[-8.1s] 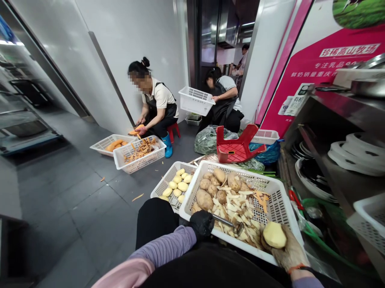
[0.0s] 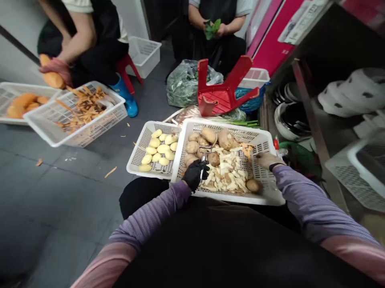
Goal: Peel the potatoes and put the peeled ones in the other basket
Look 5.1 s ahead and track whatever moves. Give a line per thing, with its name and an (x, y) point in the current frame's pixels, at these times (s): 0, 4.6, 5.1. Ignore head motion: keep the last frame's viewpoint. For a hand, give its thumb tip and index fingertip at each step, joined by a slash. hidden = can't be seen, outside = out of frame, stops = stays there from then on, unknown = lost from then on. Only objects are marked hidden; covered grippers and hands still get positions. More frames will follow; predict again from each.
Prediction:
metal vegetable peeler: (203, 166) (239, 169) (238, 170)
oval potato: (254, 186) (246, 174) (247, 175)
left hand: (208, 160)/(208, 162) (236, 160)/(227, 166) (237, 158)/(226, 160)
right hand: (251, 162)/(254, 159) (248, 162)/(244, 162) (248, 163)/(247, 165)

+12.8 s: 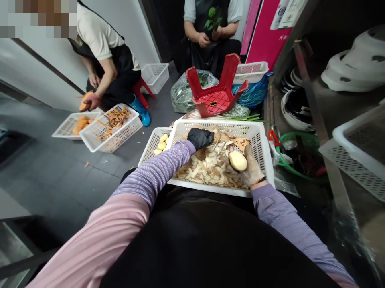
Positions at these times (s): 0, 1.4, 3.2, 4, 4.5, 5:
metal vegetable peeler: (219, 146) (215, 147) (204, 176) (202, 177) (199, 176) (196, 175)
left hand: (213, 136)/(206, 140) (211, 136)/(204, 142) (200, 169)/(194, 175) (196, 174)/(196, 176) (194, 171)/(191, 174) (192, 169)/(189, 172)
right hand: (247, 146)/(235, 151) (236, 153)/(230, 154) (220, 156)/(222, 155) (228, 175)/(227, 170) (208, 177)/(200, 170) (234, 154)/(236, 156)

